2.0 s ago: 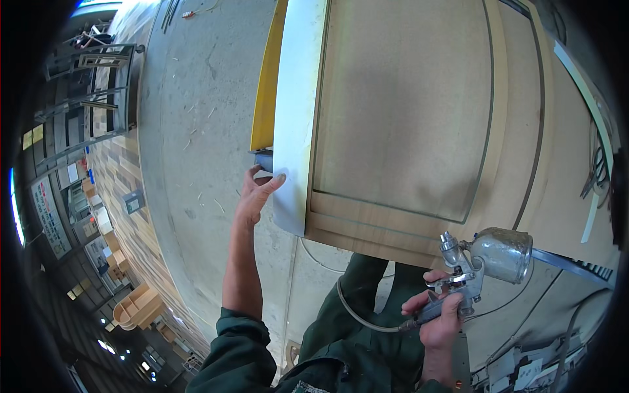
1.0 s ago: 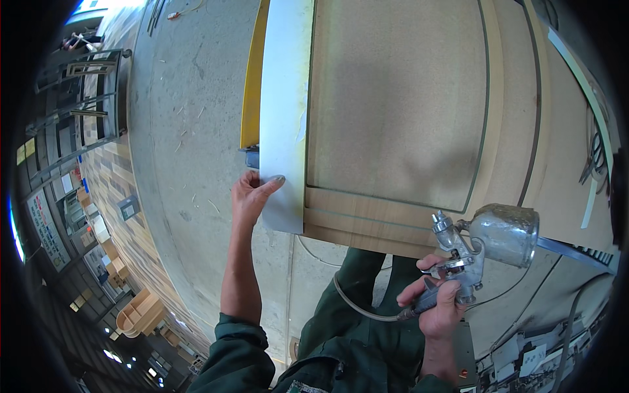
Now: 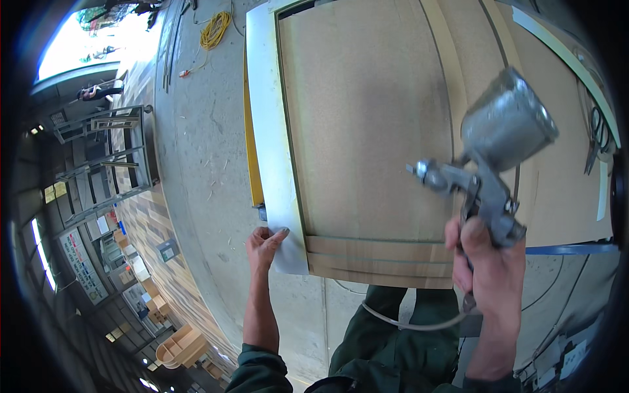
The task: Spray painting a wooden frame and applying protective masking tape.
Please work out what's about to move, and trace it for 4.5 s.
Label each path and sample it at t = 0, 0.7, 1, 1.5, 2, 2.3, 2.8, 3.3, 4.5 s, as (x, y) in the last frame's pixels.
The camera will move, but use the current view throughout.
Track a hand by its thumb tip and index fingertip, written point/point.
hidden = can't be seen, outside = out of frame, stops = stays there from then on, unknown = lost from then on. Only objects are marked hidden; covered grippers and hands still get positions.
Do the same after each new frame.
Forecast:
metal spray gun with cup and hose: (485, 169) (496, 70) (482, 59) (471, 221) (472, 227) (482, 185) (462, 257) (450, 268) (452, 271)
long white masking strip: (269, 133) (269, 129) (269, 130) (275, 134) (273, 138) (272, 139) stops
right hand: (474, 218)/(458, 241) (487, 97)/(469, 142) (481, 76)/(463, 126) (456, 268)/(443, 280) (456, 274)/(444, 278) (471, 223)/(451, 236) (450, 299)/(442, 303) (439, 308)/(436, 310) (440, 313)/(435, 317)

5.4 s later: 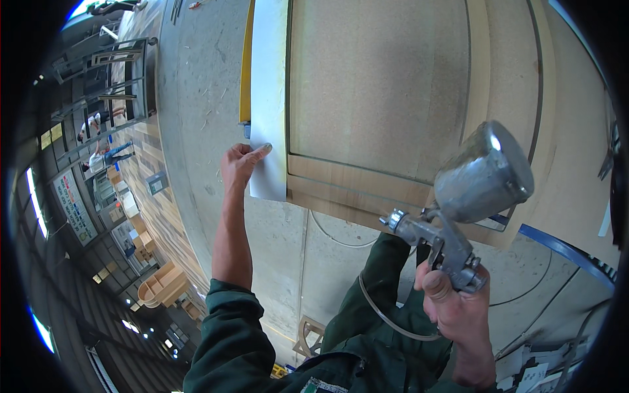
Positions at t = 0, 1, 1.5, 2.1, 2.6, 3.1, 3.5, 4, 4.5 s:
metal spray gun with cup and hose: (455, 224) (429, 78) outside (488, 1) hidden hidden (559, 153) (576, 272) (594, 166)
long white masking strip: (269, 61) (266, 54) (269, 52) (267, 52) (267, 47) (270, 48) (271, 47) (266, 50) (274, 46)
right hand: (431, 274)/(424, 279) (453, 227)/(446, 239) (491, 30)/(470, 73) (426, 224)/(426, 210) outside/(450, 19) outside/(452, 23) (441, 239)/(434, 236) (537, 257)/(526, 250) (580, 169)/(572, 170)

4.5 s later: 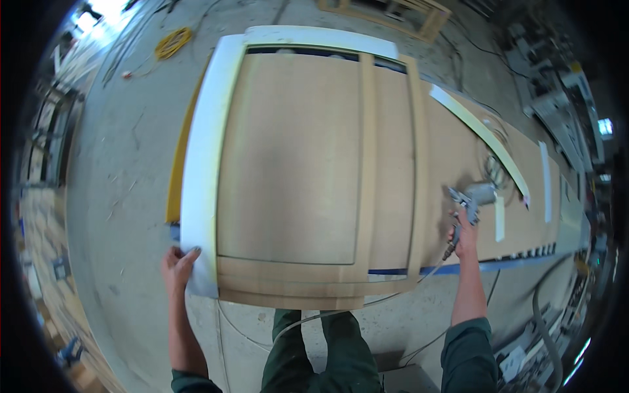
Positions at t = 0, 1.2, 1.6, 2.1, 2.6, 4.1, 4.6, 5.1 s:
long white masking strip: (204, 152) (203, 189) (202, 195) (203, 184) stops
wooden frame with crossbar: (314, 157) (312, 182) (312, 187) (311, 178) (311, 184) (312, 182) (317, 166) (317, 166)
left hand: (196, 251)/(185, 259) (195, 248)/(193, 249) (190, 248)/(188, 248) (186, 241)/(185, 243) (186, 242)/(184, 246) (285, 314)/(292, 317) (286, 308)/(293, 313) (247, 304)/(244, 305)
right hand: (459, 210)/(454, 213) (289, 300)/(295, 268) (284, 297)/(286, 263) (286, 282)/(288, 258) (283, 283)/(283, 265) (284, 282)/(280, 261) unknown

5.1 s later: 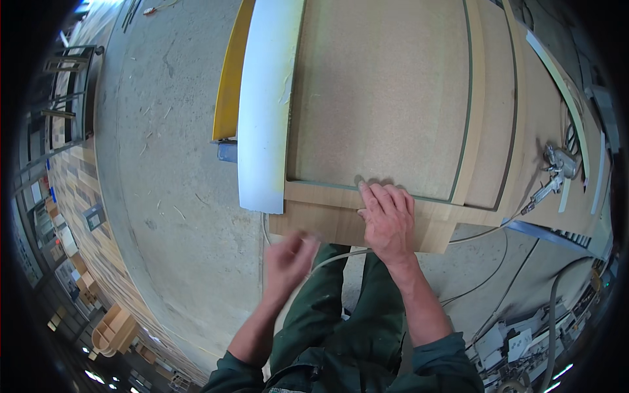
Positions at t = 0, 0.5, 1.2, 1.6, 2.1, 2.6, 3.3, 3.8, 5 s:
metal spray gun with cup and hose: (557, 171) (557, 171) (557, 171) (558, 170) (585, 252) (574, 266) (565, 279) (578, 272) (572, 254)
long white masking strip: (266, 77) (265, 66) (243, 48) (247, 75) (275, 33) (264, 96) stops
shorter white masking strip with yellow stains: (566, 189) (566, 189) (566, 189) (566, 189) (566, 189) (566, 189) (561, 158) hidden (386, 205)
left hand: (312, 238)/(307, 239) (256, 172)/(242, 173) (227, 176)/(222, 178) (242, 179)/(229, 187) (253, 149)/(236, 135) (558, 192)/(561, 190) (557, 205)/(561, 208) unknown
right hand: (365, 213)/(364, 185) (359, 208)/(356, 188) (532, 204)/(527, 204) (547, 168)/(539, 159) (550, 263)/(546, 250) (553, 273)/(544, 270) (550, 281)/(540, 291) (554, 273)/(549, 266) (543, 251)/(537, 234)

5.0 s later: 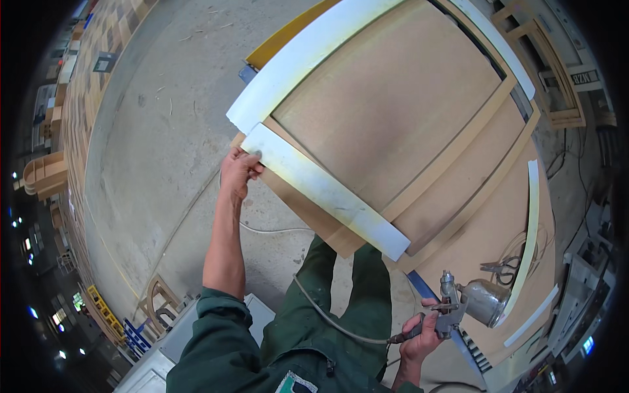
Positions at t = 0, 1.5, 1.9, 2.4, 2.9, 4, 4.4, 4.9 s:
metal spray gun with cup and hose: (462, 306) (458, 305) (457, 302) (461, 302) (493, 262) (440, 171) (487, 163) (451, 196)
left hand: (258, 155)/(252, 150) (253, 152)/(249, 152) (364, 252)/(379, 218) (357, 222)/(355, 189) (307, 180)/(288, 149) (298, 177)/(283, 147) (296, 178)/(283, 148) unknown
right hand: (435, 311)/(438, 297) (437, 309)/(442, 296) (435, 308)/(440, 294) (439, 308)/(439, 296) (467, 283)/(462, 261) (426, 201)/(408, 188) (474, 179)/(458, 164) (433, 226)/(420, 219)

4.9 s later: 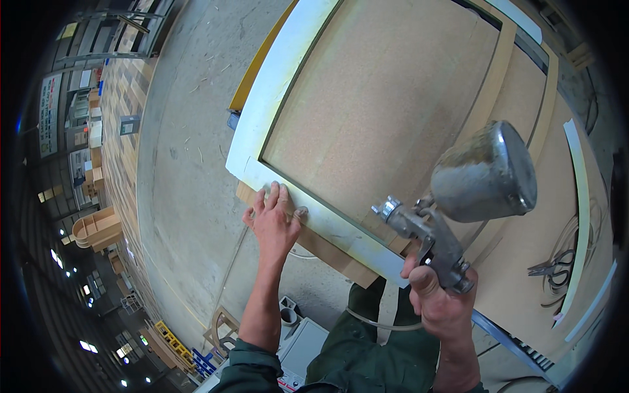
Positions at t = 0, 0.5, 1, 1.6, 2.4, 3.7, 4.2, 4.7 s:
metal spray gun with cup and hose: (448, 218) (504, 139) (498, 141) (421, 213) (433, 199) (484, 163) (496, 151) (486, 143)
right hand: (416, 270)/(413, 253) (480, 173)/(463, 154) (477, 177)/(460, 154) (387, 265)/(389, 250) (402, 254)/(400, 235) (460, 212)/(451, 184) (475, 200)/(465, 173) (487, 197)/(469, 193)

